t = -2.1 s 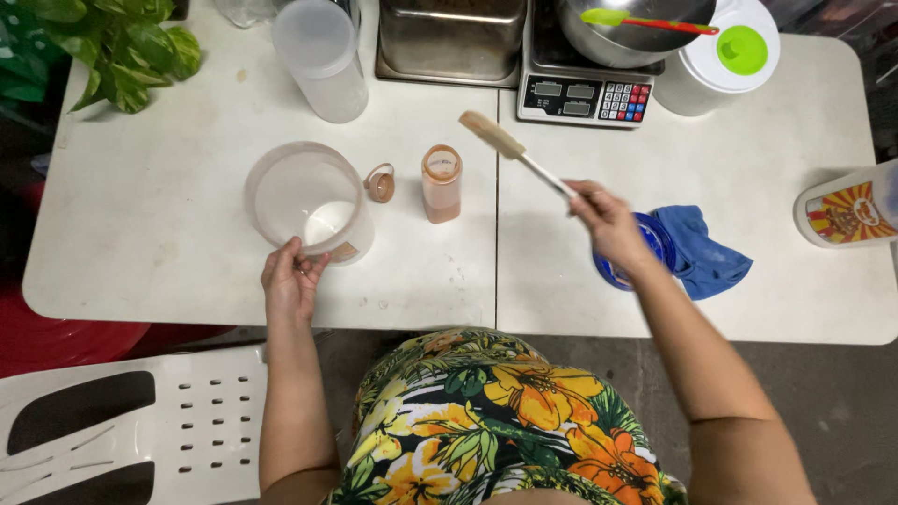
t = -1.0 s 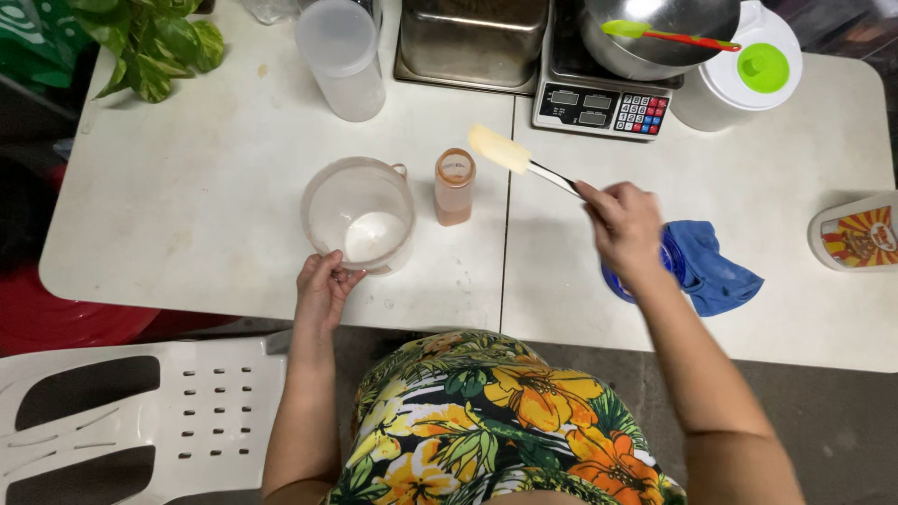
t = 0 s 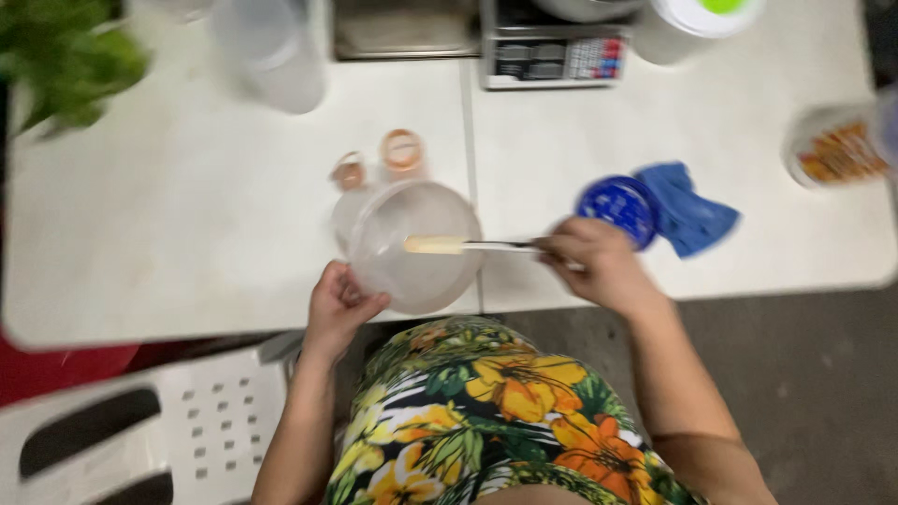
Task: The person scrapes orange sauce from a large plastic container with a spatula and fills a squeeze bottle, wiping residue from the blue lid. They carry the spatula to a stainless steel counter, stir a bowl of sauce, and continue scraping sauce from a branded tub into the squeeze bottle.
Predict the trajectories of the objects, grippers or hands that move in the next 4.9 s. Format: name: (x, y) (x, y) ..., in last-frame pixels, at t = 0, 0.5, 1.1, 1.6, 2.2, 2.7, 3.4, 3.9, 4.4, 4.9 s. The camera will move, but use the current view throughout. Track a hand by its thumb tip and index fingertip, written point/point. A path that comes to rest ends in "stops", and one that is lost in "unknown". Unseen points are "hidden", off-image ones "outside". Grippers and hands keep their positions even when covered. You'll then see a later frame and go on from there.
large translucent plastic tub: (414, 247) (510, 231) (543, 174) (533, 157) (538, 168) (542, 106) stops
cream spatula with black and white handle: (474, 245) (541, 255) (563, 210) (522, 177) (533, 179) (742, 256) (677, 315) (637, 223) (468, 193) (405, 162)
round blue tub lid: (617, 212) (617, 212) (617, 212) (617, 212) (617, 212) (617, 212) (585, 238) (560, 218) (422, 137) (366, 104)
left hand: (384, 299)/(361, 283) (473, 264)/(461, 247) (519, 200)/(501, 199) (515, 177)/(502, 182) (525, 187)/(507, 188) (559, 220)/(547, 234) (556, 232)/(548, 230) (507, 244)/(507, 224) (396, 201)/(377, 166) (354, 182)/(332, 140)
right hand: (544, 261)/(539, 249) (583, 257)/(586, 253) (692, 252)/(687, 243) (643, 217)/(644, 219) (522, 168)/(516, 152) (765, 339)/(766, 313) (678, 340)/(673, 339) (677, 270)/(681, 257) (541, 222)/(535, 210) (479, 200)/(465, 185)

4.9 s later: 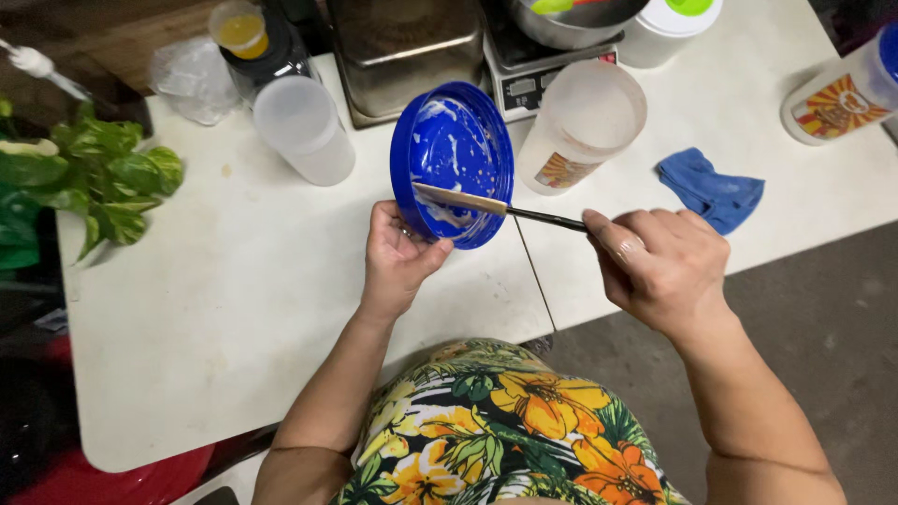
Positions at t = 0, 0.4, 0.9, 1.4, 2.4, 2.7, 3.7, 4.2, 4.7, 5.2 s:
cream spatula with black and white handle: (515, 212) (575, 214) (582, 238) (533, 264) (522, 209) (532, 216) (523, 222) (555, 214) (549, 205) (494, 198)
round blue tub lid: (452, 166) (448, 186) (452, 205) (447, 210) (373, 234) (371, 235) (370, 235) (376, 233) (381, 205) (370, 188)
left hand: (445, 241)/(413, 207) (414, 232)/(409, 187) (385, 219)/(413, 185) (410, 227)/(416, 196) (351, 255)/(342, 231) (349, 255)/(341, 230) (348, 256)/(340, 233) (353, 257)/(345, 229) (357, 289)/(329, 208) (369, 276)/(329, 203)
right hand: (597, 231)/(589, 220) (668, 221)/(664, 212) (668, 237)/(659, 227) (603, 275)/(596, 264) (572, 228)/(576, 228) (602, 232)/(583, 221) (567, 249)/(562, 242) (603, 244)/(599, 235) (612, 239)/(612, 221) (560, 232)/(551, 211)

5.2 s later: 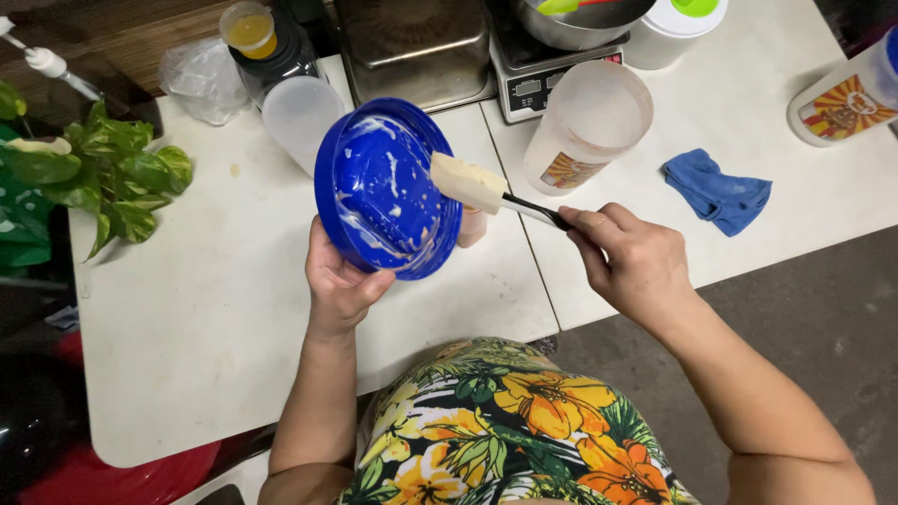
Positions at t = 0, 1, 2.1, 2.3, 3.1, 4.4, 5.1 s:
cream spatula with black and white handle: (509, 199) (505, 260) (533, 213) (546, 218) (604, 203) (545, 213) (556, 235)
round blue tub lid: (389, 189) (411, 179) (361, 218) (365, 219) (401, 192) (421, 169) (374, 160)
left hand: (389, 273)/(351, 203) (430, 278)/(391, 208) (355, 268)/(325, 221) (360, 268)/(329, 220) (344, 246)/(351, 183) (410, 250)/(380, 172) (392, 257)/(339, 192)
right hand: (572, 232)/(564, 212) (571, 274)/(557, 264) (597, 238)/(572, 222) (609, 239)/(589, 227) (688, 230)/(687, 217) (632, 204)/(617, 207) (618, 244)/(625, 238)

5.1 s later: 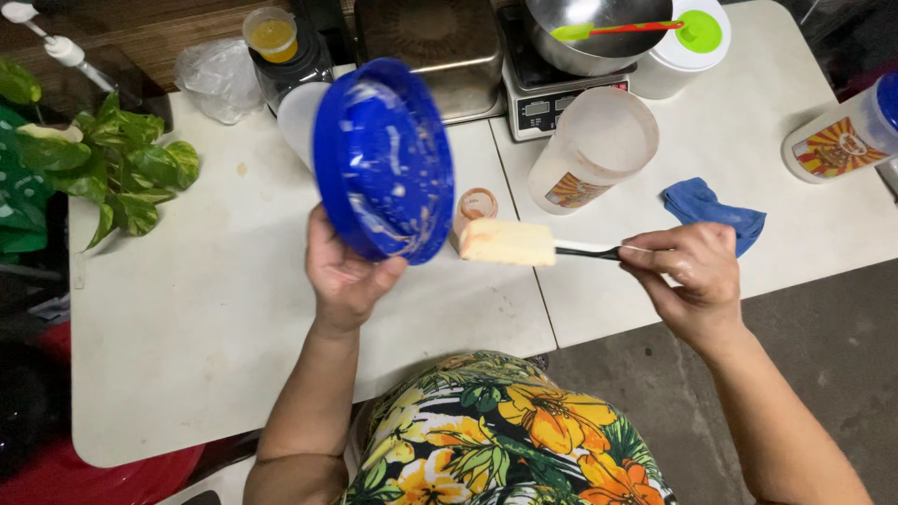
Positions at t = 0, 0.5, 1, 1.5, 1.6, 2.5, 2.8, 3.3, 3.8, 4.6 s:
cream spatula with black and white handle: (561, 250) (535, 231) (559, 248) (656, 220) (685, 217) (829, 224) (832, 220) (783, 225) (726, 191) (613, 169)
round blue tub lid: (384, 161) (358, 205) (390, 215) (429, 212) (449, 208) (588, 130) (587, 139) (585, 143) (615, 140) (613, 138)
left hand: (396, 261)/(346, 192) (358, 270)/(322, 223) (342, 284)/(338, 222) (362, 268)/(383, 223) (381, 258)/(403, 216) (611, 184)/(632, 139) (615, 195)/(629, 149) (614, 197)/(627, 152) (614, 184)/(609, 132) (661, 171)/(672, 174)
right hand: (623, 262)/(632, 256) (582, 255)/(578, 245) (609, 272)/(606, 262) (692, 267)/(693, 246) (715, 264)/(721, 243) (832, 275)/(838, 262) (840, 268)/(845, 254) (794, 273)/(798, 258) (741, 237)/(739, 223) (731, 196)/(806, 178)

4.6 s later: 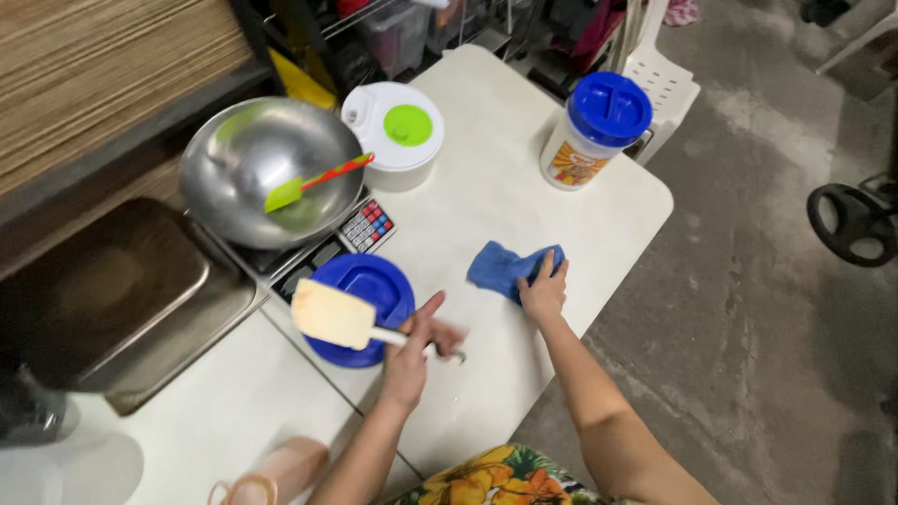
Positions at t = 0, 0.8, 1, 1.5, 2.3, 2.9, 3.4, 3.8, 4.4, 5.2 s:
cream spatula with black and white handle: (377, 332) (413, 321) (426, 329) (404, 328) (461, 298) (449, 290) (374, 308) (435, 296) (414, 300) (423, 302)
blue cloth: (514, 269) (470, 331) (491, 347) (493, 367) (502, 362) (486, 371) (482, 316) (469, 349) (459, 348) (481, 306)
left hand: (423, 313)/(442, 294) (456, 329)/(460, 326) (491, 332)/(480, 347) (468, 331)/(469, 334) (481, 308)/(491, 318) (483, 316)/(506, 312) (455, 314)/(446, 284) (477, 325)/(481, 324) (456, 314)/(459, 313) (476, 332)/(474, 329)
right hand: (512, 265)/(558, 223) (498, 339)/(498, 308) (494, 365)/(481, 334) (523, 349)/(507, 337) (493, 328)/(465, 319) (479, 336)/(472, 342) (493, 335)/(481, 306) (477, 316)/(476, 301) (488, 309)/(479, 324) (532, 300)/(510, 282)

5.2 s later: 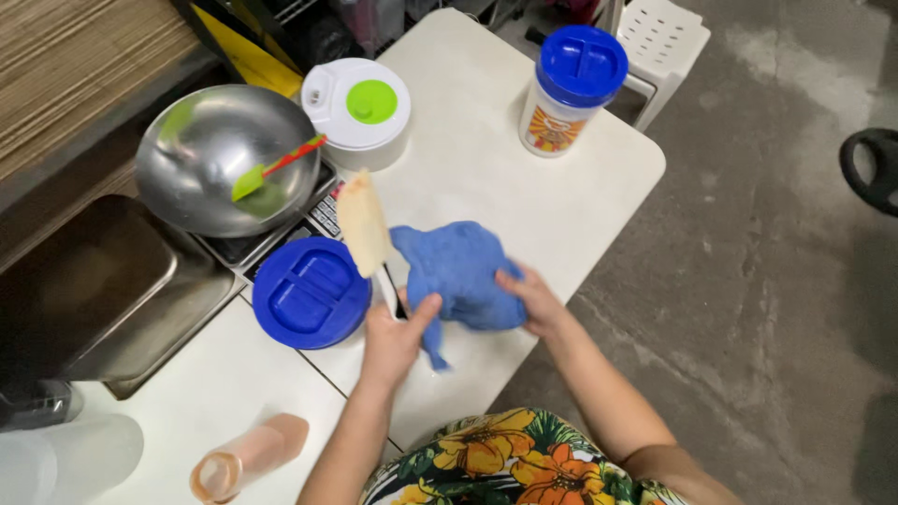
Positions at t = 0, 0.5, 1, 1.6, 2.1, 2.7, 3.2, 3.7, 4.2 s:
cream spatula with black and white handle: (382, 274) (412, 296) (649, 492) outside outside outside outside outside outside
blue cloth: (457, 276) (469, 253) (469, 253) hidden hidden hidden hidden hidden hidden
left hand: (435, 301)/(435, 298) (436, 318)/(457, 320) outside outside outside outside outside outside outside
right hand: (490, 267)/(474, 251) (525, 317)/(535, 308) outside outside outside unknown

